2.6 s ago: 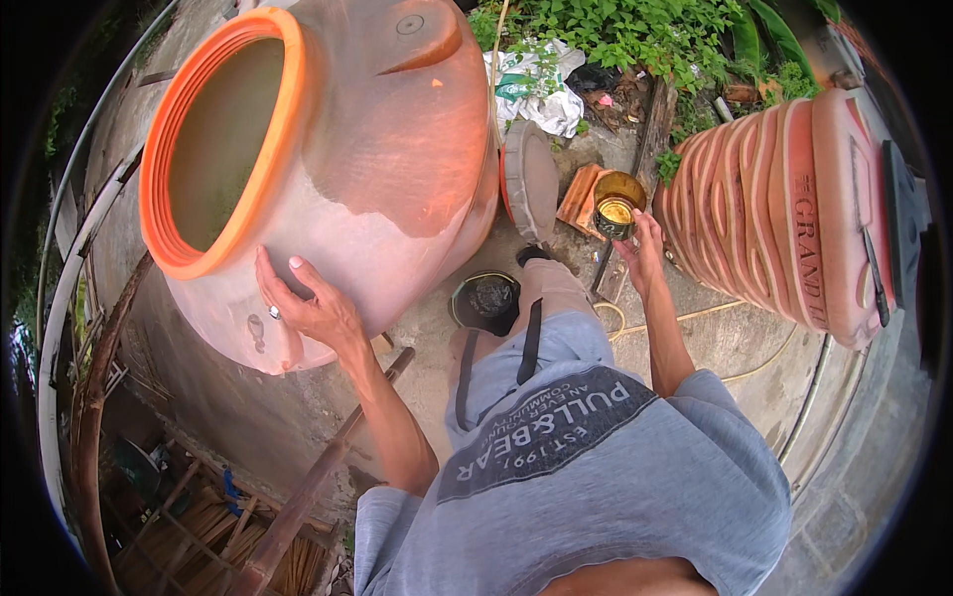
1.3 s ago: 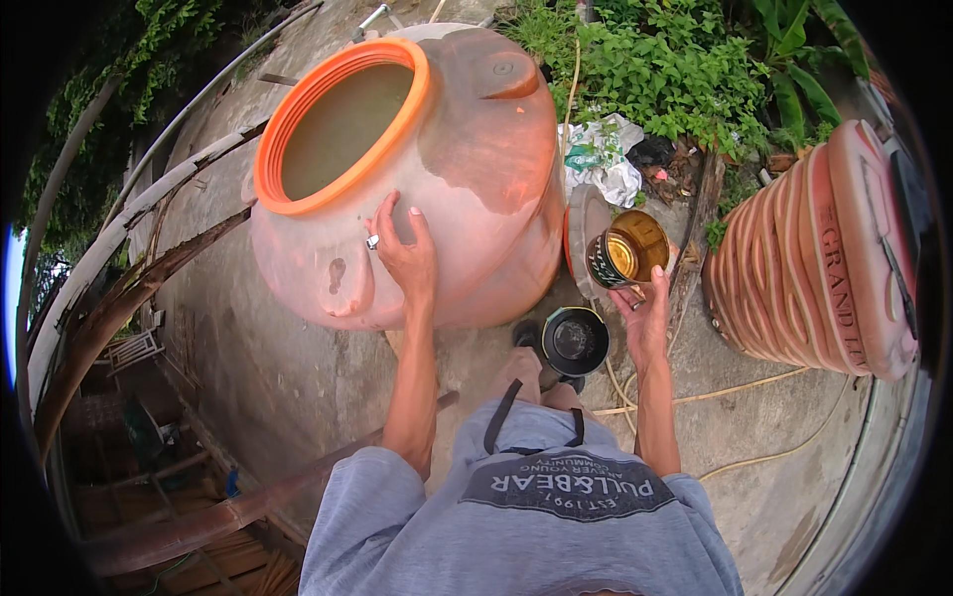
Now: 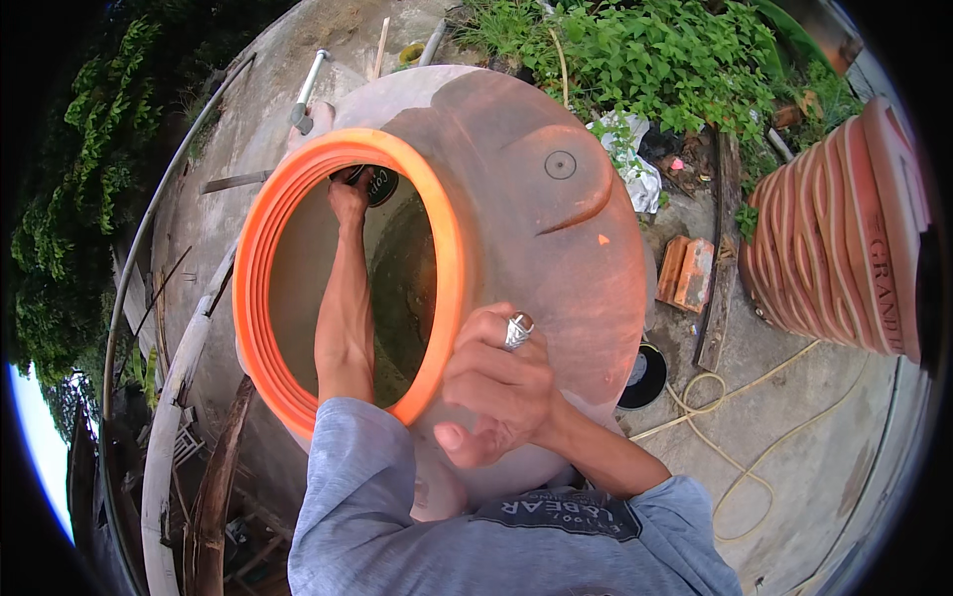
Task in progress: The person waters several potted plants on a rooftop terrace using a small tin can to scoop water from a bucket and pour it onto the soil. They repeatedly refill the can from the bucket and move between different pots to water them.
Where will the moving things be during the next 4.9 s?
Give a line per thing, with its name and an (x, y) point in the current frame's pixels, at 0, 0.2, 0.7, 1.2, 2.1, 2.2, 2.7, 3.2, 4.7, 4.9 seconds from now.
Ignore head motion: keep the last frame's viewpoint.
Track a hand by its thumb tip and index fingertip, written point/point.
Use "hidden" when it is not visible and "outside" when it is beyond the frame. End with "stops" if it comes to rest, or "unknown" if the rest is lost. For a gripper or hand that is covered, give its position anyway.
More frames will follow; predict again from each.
left hand: (372, 172)/(357, 172) (368, 174)/(355, 174) (367, 167)/(356, 167) (362, 167)/(350, 169) (361, 165)/(350, 167) (360, 163)/(348, 166) (366, 164)/(355, 165) (367, 163)/(357, 161) (373, 174)/(362, 178) (369, 190)/(358, 194)
right hand: (435, 416)/(476, 400) (513, 373)/(544, 378) (542, 400)/(553, 401) (538, 410)/(551, 418) (534, 404)/(548, 411) (541, 434)/(552, 428) (606, 340)/(604, 362) (650, 214)/(643, 266) (550, 248)/(576, 293) (554, 292)/(579, 330)

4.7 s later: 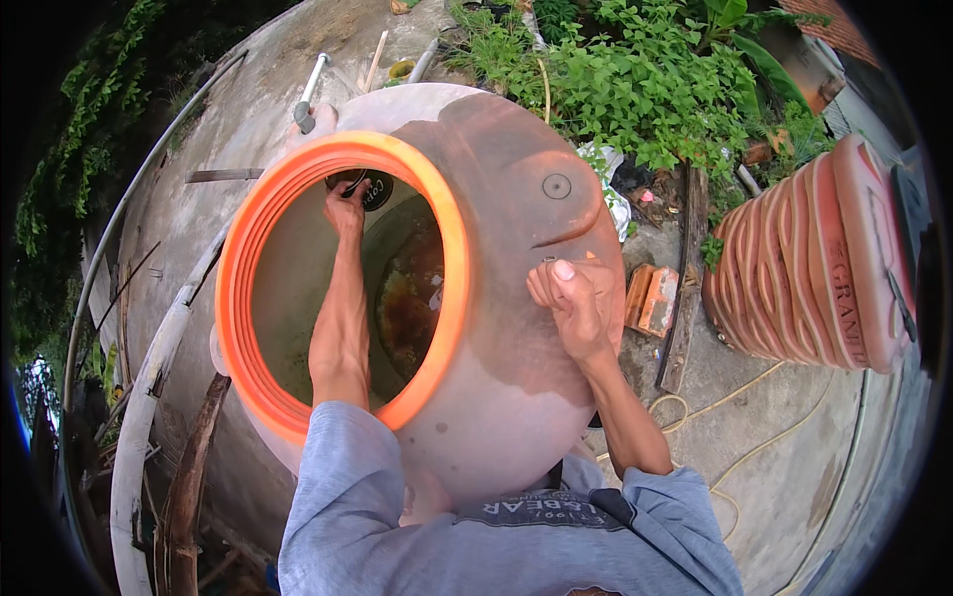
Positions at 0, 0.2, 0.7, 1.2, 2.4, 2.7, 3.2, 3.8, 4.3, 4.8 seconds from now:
green tin can with gold interior: (366, 188) (359, 195) (360, 231) (469, 237) (627, 425) (631, 430) (666, 425) (511, 387) (349, 263) (357, 195)
left hand: (365, 182)/(353, 185) (360, 197)/(349, 200) (355, 243)/(345, 248) (442, 293)/(413, 288) (605, 426)/(614, 418) (607, 425)/(618, 417) (624, 435)/(629, 420) (520, 445)/(520, 413) (341, 264)/(329, 276) (360, 189)/(347, 194)
right hand: (549, 257)/(568, 301) (553, 296)/(570, 334) (596, 328)/(597, 361) (665, 368)/(637, 352) (621, 432)/(644, 431) (621, 433)/(649, 431) (644, 433)/(677, 419) (586, 436)/(584, 313) (358, 390)/(394, 411) (346, 400)/(380, 415)

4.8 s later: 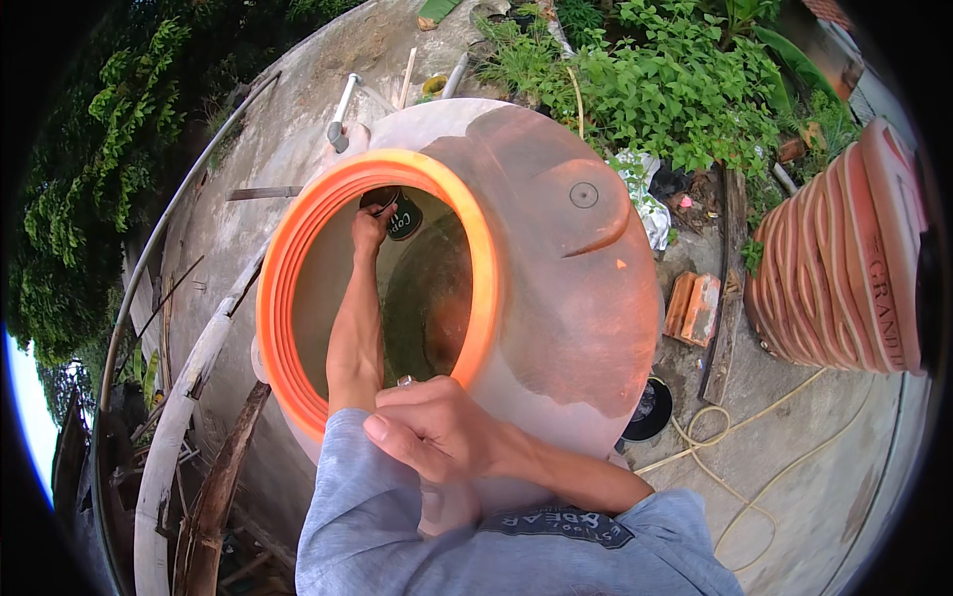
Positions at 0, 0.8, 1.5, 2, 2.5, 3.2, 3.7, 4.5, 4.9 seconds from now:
green tin can with gold interior: (393, 213) (394, 200) (401, 200) (397, 200) (400, 203) (403, 198) (399, 199) (400, 201) (400, 237)
left hand: (395, 207)/(383, 212) (390, 190)/(379, 191) (396, 188)/(387, 188) (396, 187)/(387, 184) (398, 190)/(391, 192) (396, 190)/(388, 192) (395, 186)/(388, 185) (402, 195)/(394, 195) (399, 242)/(391, 245)
right hand: (371, 406)/(406, 422) (442, 338)/(466, 390) (453, 316)/(480, 375) (594, 337)/(572, 391) (604, 336)/(583, 391) (606, 330)/(585, 385) (610, 331)/(590, 389) (572, 319)/(570, 375) (565, 299)/(559, 352)

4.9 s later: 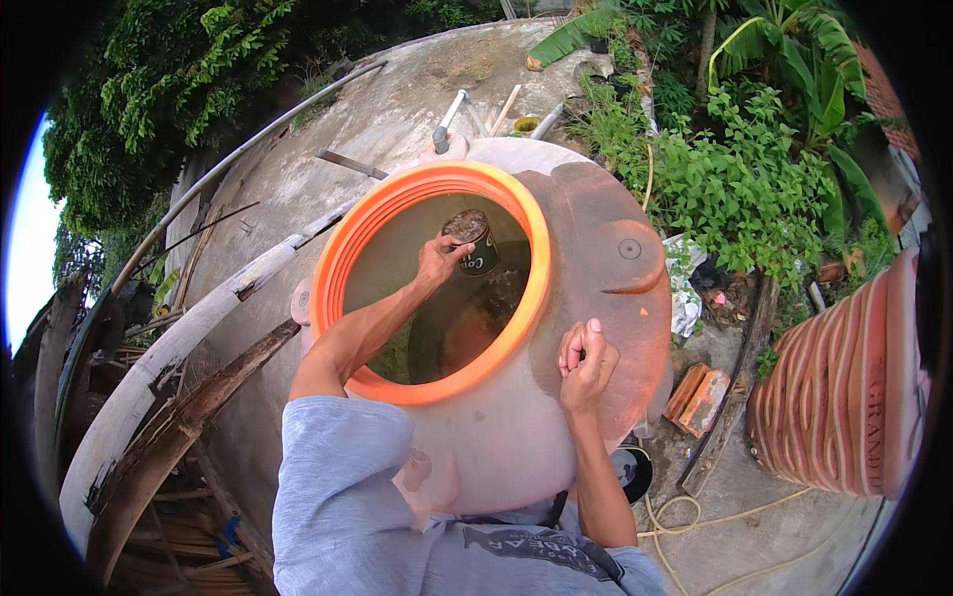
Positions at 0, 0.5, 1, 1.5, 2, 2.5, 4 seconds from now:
green tin can with gold interior: (471, 243) (435, 254) (656, 365) (707, 514) (644, 520) (654, 532) (434, 274)
left hand: (468, 247)/(460, 247) (433, 269)/(427, 272) (634, 402)/(627, 391) (679, 532)/(695, 518) (610, 449)/(622, 433) (609, 449)/(625, 434) (429, 278)/(413, 278)
right hand: (599, 323)/(580, 367) (570, 310)/(550, 329) (717, 424)/(696, 369) (701, 531)/(716, 516) (636, 526)/(657, 530) (634, 528)/(665, 529) (537, 401)/(535, 413)

